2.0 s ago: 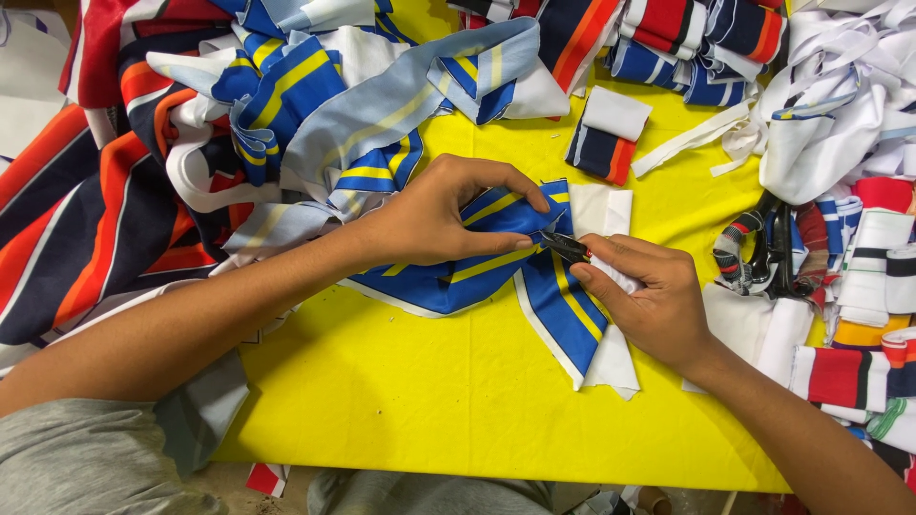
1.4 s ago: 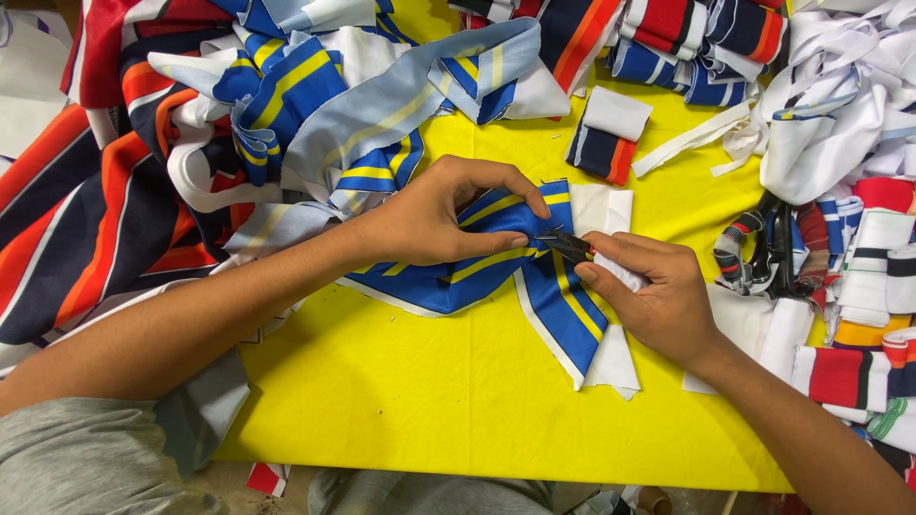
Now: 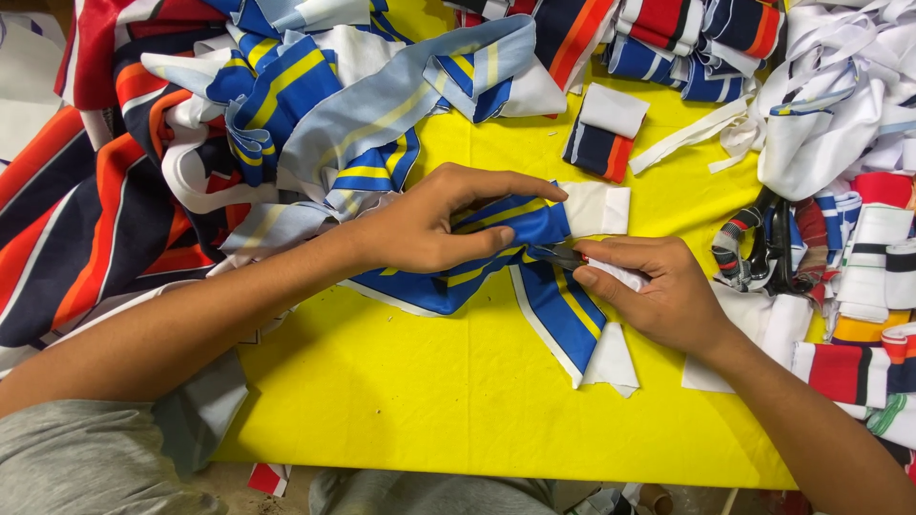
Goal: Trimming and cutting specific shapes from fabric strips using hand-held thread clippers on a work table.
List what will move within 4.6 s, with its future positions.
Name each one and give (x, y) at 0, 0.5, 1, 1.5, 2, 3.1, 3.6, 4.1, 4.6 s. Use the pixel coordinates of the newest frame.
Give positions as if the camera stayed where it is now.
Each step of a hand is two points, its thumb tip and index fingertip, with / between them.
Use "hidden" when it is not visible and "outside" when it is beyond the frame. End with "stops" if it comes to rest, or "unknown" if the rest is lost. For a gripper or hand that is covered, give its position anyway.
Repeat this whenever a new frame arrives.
blue fabric strip with yellow stripes: (504, 240) (507, 246) (517, 268) (518, 262) (519, 261) (520, 267) (519, 269) (521, 271) (515, 249)
thread clippers with white-wrapped handle: (584, 263) (591, 274) (590, 296) (582, 295) (581, 293) (580, 299) (581, 299) (580, 301) (578, 291)
left hand: (515, 238)/(562, 192) (508, 255)/(569, 214) (502, 283)/(586, 245) (507, 276)/(588, 236) (510, 275)/(588, 234) (513, 283)/(592, 242) (514, 285)/(593, 247) (516, 291)/(595, 253) (523, 260)/(582, 215)
right hand: (591, 271)/(573, 245) (600, 281)/(577, 255) (580, 312)/(574, 288) (571, 316)/(569, 280) (568, 309)/(570, 286) (567, 311)/(564, 287) (568, 305)/(566, 296) (564, 309)/(565, 301) (567, 309)/(566, 278)

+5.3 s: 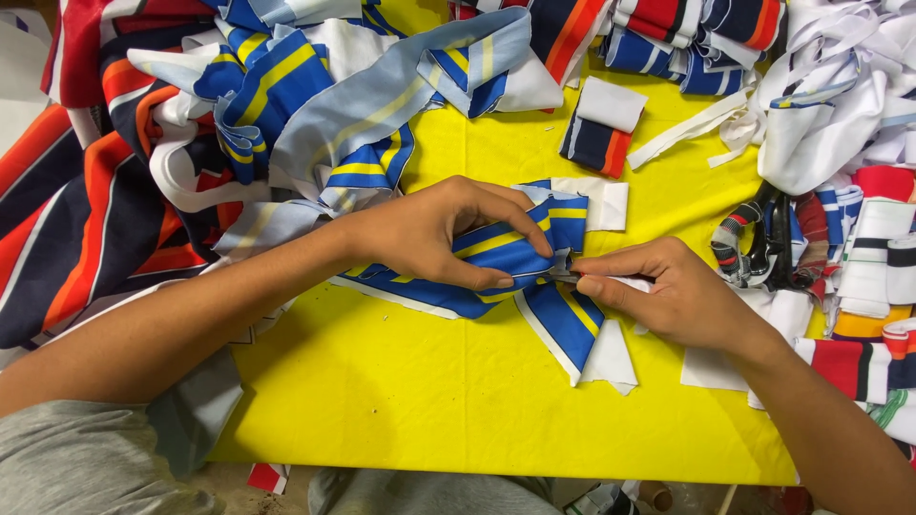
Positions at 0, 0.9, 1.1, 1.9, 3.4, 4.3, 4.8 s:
blue fabric strip with yellow stripes: (504, 257) (496, 272) (495, 272) (502, 275) (566, 240) (538, 253) (539, 249)
thread clippers with white-wrapped handle: (608, 283) (601, 308) (600, 309) (625, 292) (675, 243) (654, 299) (641, 205)
left hand: (507, 289)/(553, 253) (494, 304)/(549, 276) (492, 307)/(550, 276) (524, 214)/(520, 179) (558, 275)/(516, 233) (516, 247)/(542, 264) (504, 266)/(532, 238)
right hand: (596, 282)/(568, 268) (569, 300)/(547, 330) (571, 301)/(544, 320) (620, 270)/(580, 282) (659, 249)/(637, 265) (623, 306)/(622, 312) (568, 226)/(619, 225)

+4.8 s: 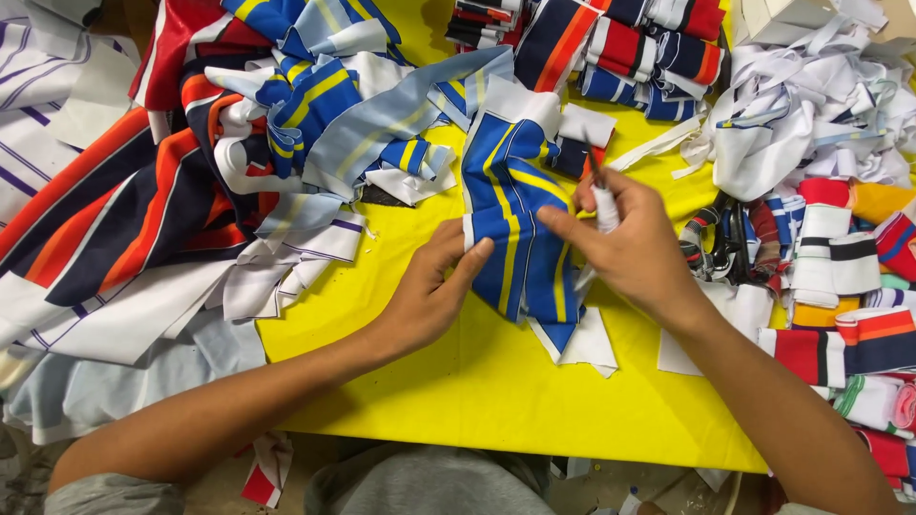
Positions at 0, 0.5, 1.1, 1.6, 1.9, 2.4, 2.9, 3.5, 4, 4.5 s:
blue fabric strip with yellow stripes: (518, 226) (517, 220) (485, 202) (489, 188) (493, 195) (505, 203) (509, 204) (505, 207) stops
thread clippers with white-wrapped handle: (603, 193) (608, 165) (555, 311) (545, 289) (551, 300) (535, 310) (540, 303) (539, 311) stops
left hand: (489, 243)/(515, 225) (523, 248)/(515, 240) (470, 223)/(424, 169) (477, 235)/(497, 212) (495, 247)/(495, 186) (509, 267)/(499, 179) (520, 284)/(505, 183) (521, 293)/(496, 185) (526, 307)/(503, 196) (527, 313)/(510, 203)
right hand: (544, 211)/(586, 211) (558, 171)/(589, 181) (563, 273)/(539, 337) (551, 257)/(532, 317) (561, 277)/(528, 325) (547, 288)/(509, 329) (555, 291)/(519, 325) (547, 296)/(525, 342) (547, 301)/(515, 344) (550, 299)/(522, 350)

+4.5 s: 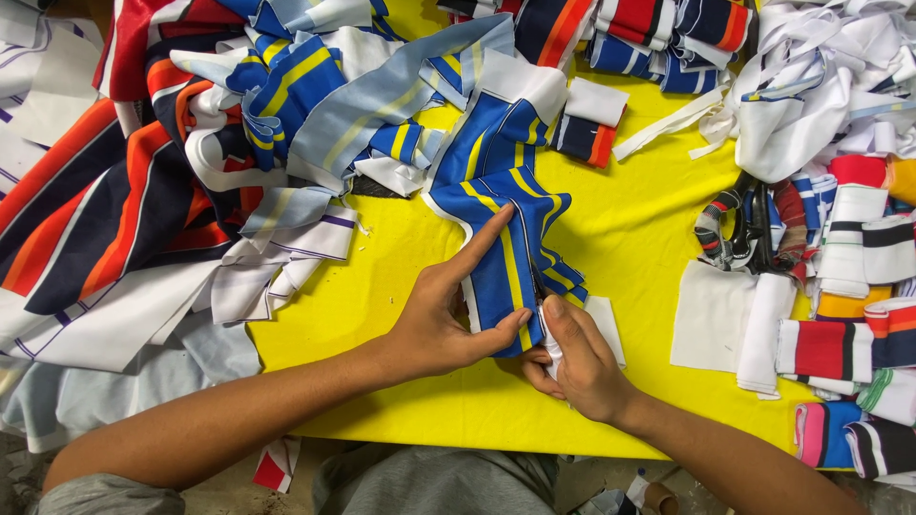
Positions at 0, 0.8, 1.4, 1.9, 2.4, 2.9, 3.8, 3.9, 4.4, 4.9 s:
left hand: (528, 320)/(508, 202) (514, 310)/(504, 219) (524, 306)/(510, 216) (525, 315)/(513, 219) (504, 283)/(513, 224) (509, 280)/(511, 218) (519, 302)/(517, 223) stops
right hand: (554, 300)/(525, 353) (561, 300)/(520, 344) (562, 304)/(525, 321) (561, 305)/(549, 345) (566, 299)/(552, 343) (560, 306)/(536, 343) (565, 304)/(546, 342) (563, 304)/(544, 341) (559, 307)/(542, 345) (557, 312)/(539, 348)

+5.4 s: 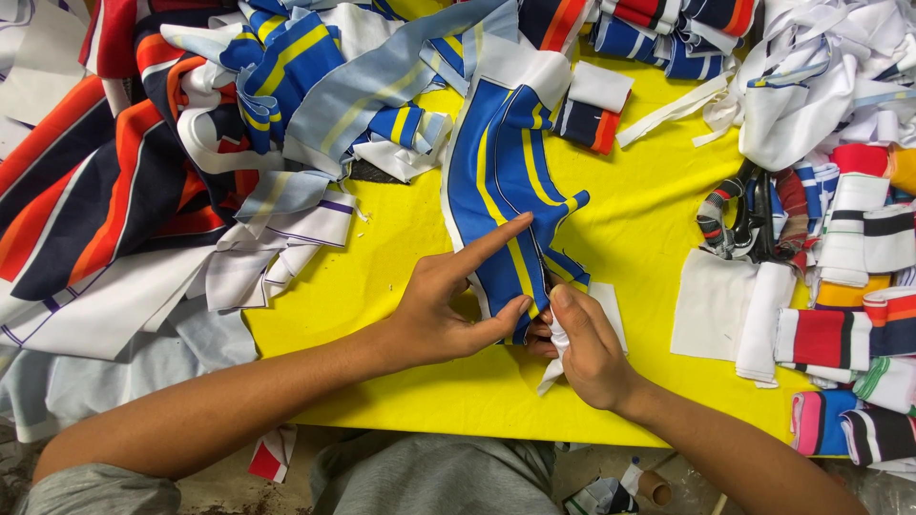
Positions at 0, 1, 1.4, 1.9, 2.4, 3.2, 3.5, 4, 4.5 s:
left hand: (531, 303)/(532, 213) (530, 306)/(534, 217) (523, 293)/(528, 214) (524, 297)/(522, 217) (526, 299)/(526, 217) (507, 263)/(508, 203) (521, 284)/(523, 212) (521, 291)/(518, 208) (526, 300)/(525, 211)
right hand: (563, 293)/(551, 333) (559, 288)/(552, 334) (558, 289)/(545, 335) (562, 294)/(523, 284) (556, 288)/(514, 324) (554, 295)/(543, 342) stops

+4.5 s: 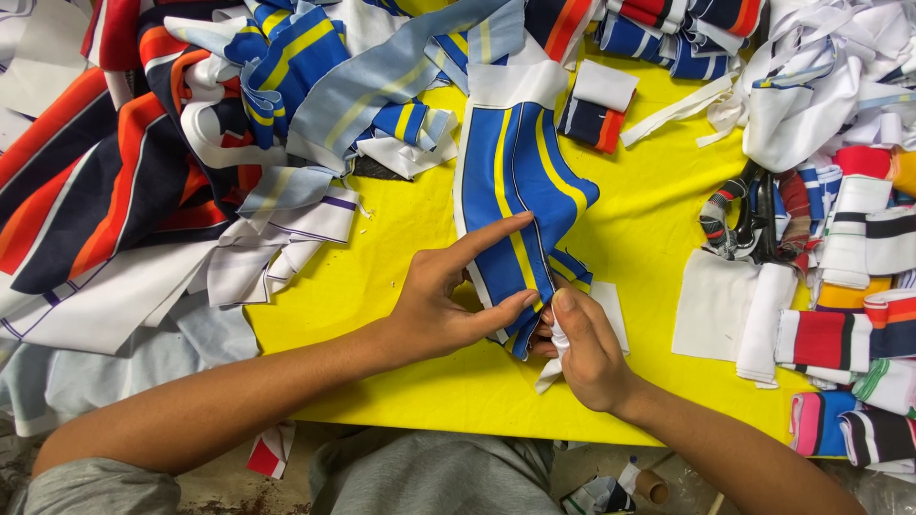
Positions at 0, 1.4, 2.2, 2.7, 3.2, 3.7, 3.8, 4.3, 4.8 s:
blue fabric strip with yellow stripes: (522, 207) (522, 212) (527, 214) (526, 223) (526, 223) (515, 229) stops
left hand: (530, 298)/(530, 208) (535, 314)/(535, 216) (511, 261)/(520, 215) (523, 285)/(517, 210) (520, 270)/(519, 222) (519, 285)/(527, 239) (520, 290)/(525, 241) (518, 285)/(524, 230) (519, 285)/(524, 230)
right hand: (565, 296)/(551, 336) (560, 297)/(545, 338) (559, 291)/(545, 339) (553, 298)/(507, 311) (554, 312)/(529, 330) (567, 297)/(531, 331) (566, 296)/(531, 330) (566, 298)/(541, 333) (569, 298)/(549, 334)

